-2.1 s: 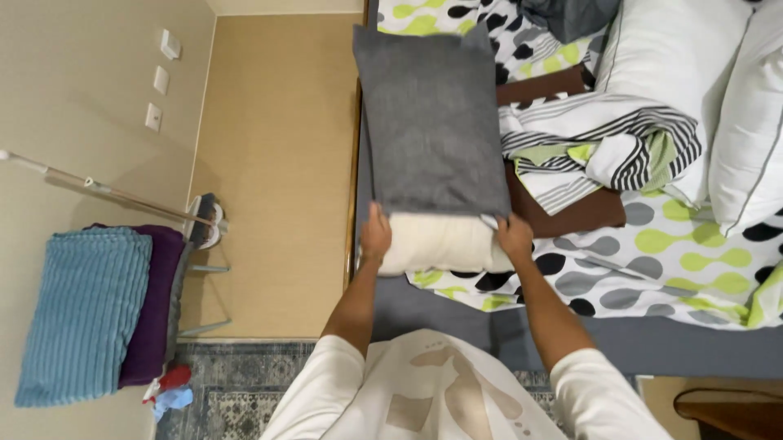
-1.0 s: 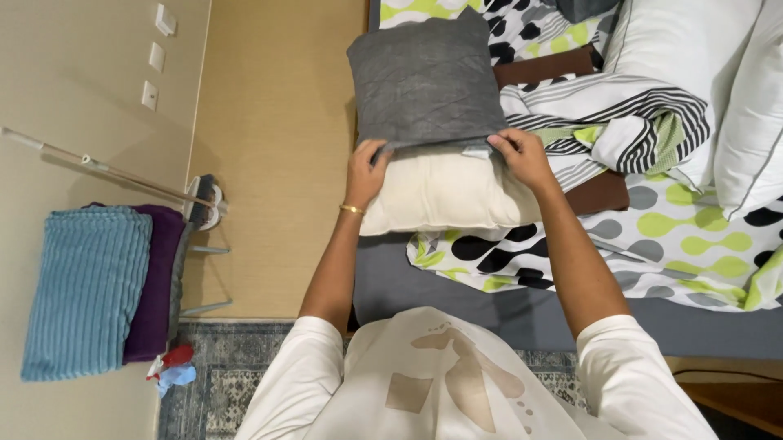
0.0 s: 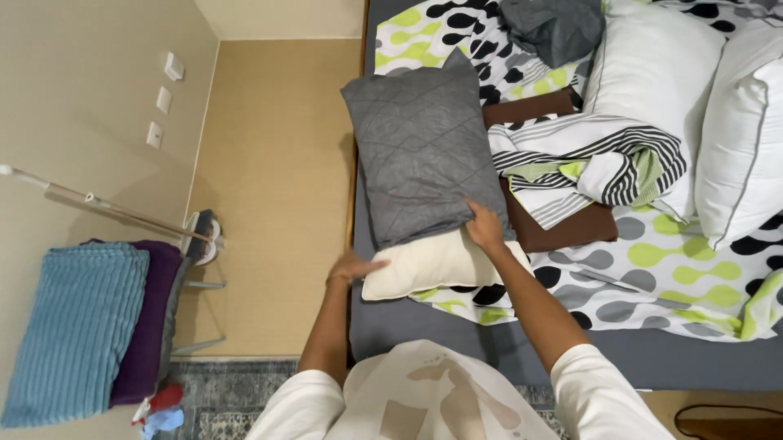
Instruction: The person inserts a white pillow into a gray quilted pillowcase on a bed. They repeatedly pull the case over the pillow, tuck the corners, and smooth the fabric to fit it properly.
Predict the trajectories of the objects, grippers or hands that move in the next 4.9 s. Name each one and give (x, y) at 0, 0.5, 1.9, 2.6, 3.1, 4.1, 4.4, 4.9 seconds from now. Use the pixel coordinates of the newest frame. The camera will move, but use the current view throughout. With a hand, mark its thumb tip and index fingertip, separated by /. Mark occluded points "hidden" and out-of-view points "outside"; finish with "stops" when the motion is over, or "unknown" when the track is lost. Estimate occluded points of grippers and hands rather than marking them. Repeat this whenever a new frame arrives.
gray quilted pillowcase: (423, 149) (440, 77) (461, 140) (489, 87) (499, 46) (485, 64) (473, 107) (459, 143)
cream-white pillow: (438, 264) (430, 179) (440, 245) (480, 174) (484, 119) (494, 157) (472, 219) (478, 263)
left hand: (386, 262)/(355, 256) (489, 153)/(453, 137) (374, 211)/(376, 226) (430, 114)/(434, 125) (448, 63)/(448, 53) (473, 111)/(461, 85) (452, 177)/(450, 172) (453, 248)/(451, 231)
right hand: (469, 219)/(462, 200) (481, 205)/(483, 189) (507, 224)/(514, 229) (524, 133)/(581, 113) (550, 73)/(559, 25) (517, 88)/(515, 85) (494, 171)/(501, 174) (488, 227)/(477, 212)

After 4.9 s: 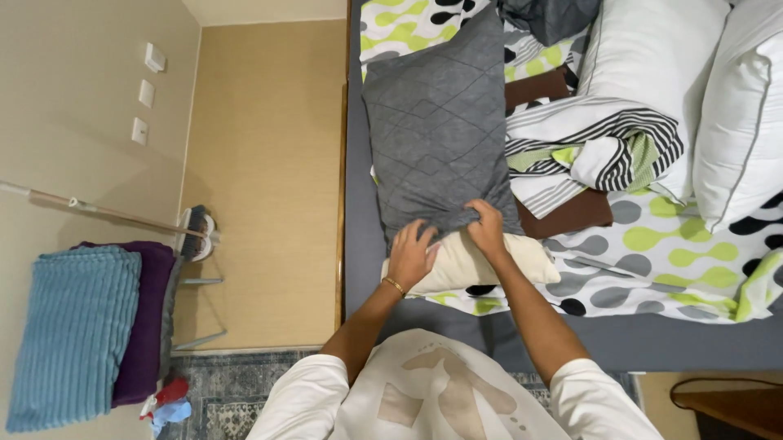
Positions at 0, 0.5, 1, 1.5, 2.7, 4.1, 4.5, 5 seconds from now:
gray quilted pillowcase: (440, 134) (439, 171) (454, 181) (444, 182) (429, 211) (433, 200) (435, 200) (433, 193)
cream-white pillow: (465, 262) (434, 312) (433, 315) (436, 311) (430, 329) (431, 311) (431, 310) (431, 304)
left hand: (438, 247)/(435, 229) (427, 258)/(437, 231) (408, 259)/(412, 233) (415, 254)/(415, 233) (376, 176)/(375, 169) (437, 174)/(432, 174) (444, 166)/(441, 168) (442, 166)/(444, 171)
right hand: (474, 223)/(463, 207) (447, 256)/(430, 211) (442, 266)/(438, 234) (457, 257)/(446, 233) (463, 177)/(465, 158) (457, 168)/(460, 170) (454, 176)/(456, 176) (451, 176)/(457, 161)

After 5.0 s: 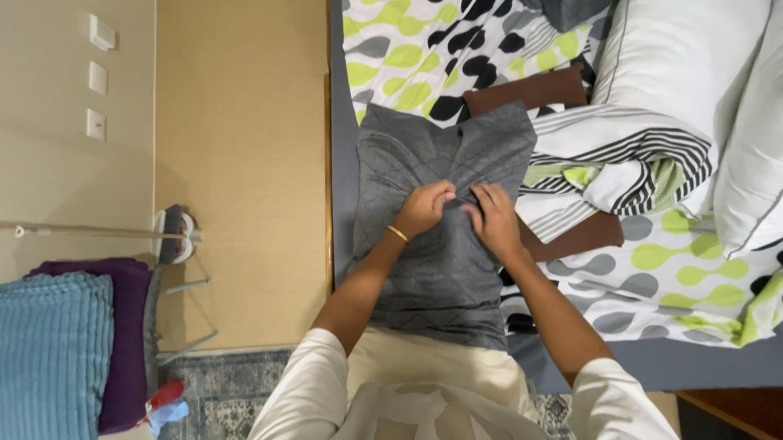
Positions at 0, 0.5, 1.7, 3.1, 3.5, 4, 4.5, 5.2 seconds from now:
gray quilted pillowcase: (440, 225) (436, 219) (434, 222) (440, 239) (445, 243) (442, 249) (428, 258) (445, 259)
cream-white pillow: (437, 364) (432, 359) (427, 354) (435, 368) (441, 373) (440, 373) (446, 377) (436, 377)
left hand: (452, 193)/(454, 197) (427, 195)/(439, 196) (408, 196)/(403, 196) (366, 215)/(367, 206) (371, 208)/(372, 205) (365, 210)/(372, 209) (337, 228)/(346, 228) (362, 252)/(367, 259)
right hand: (462, 204)/(471, 186) (465, 222)/(462, 200) (503, 208)/(499, 226) (510, 216)/(510, 215) (521, 209)/(522, 205) (516, 215)/(517, 227) (500, 262)/(491, 263) (512, 263)/(505, 259)

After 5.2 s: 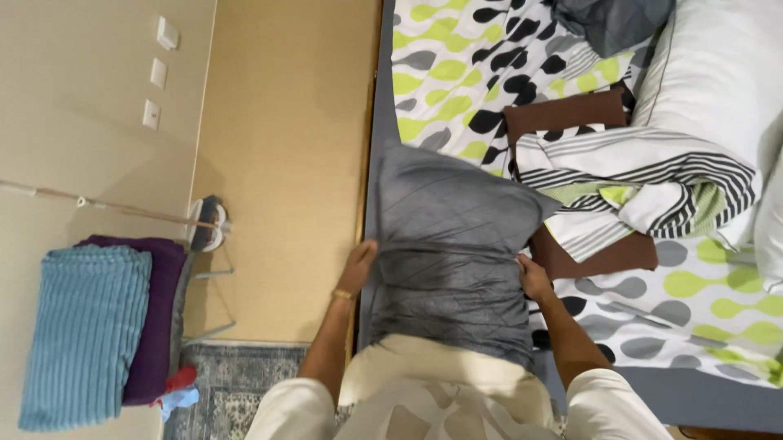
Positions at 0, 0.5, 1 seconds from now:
gray quilted pillowcase: (453, 257) (460, 235) (457, 258)
cream-white pillow: (443, 369) (388, 408) (380, 366)
left hand: (375, 246)/(380, 253) (499, 221)/(505, 219) (525, 246)/(525, 243)
right hand: (516, 263)/(510, 260) (509, 240)/(506, 244) (522, 247)/(548, 232)

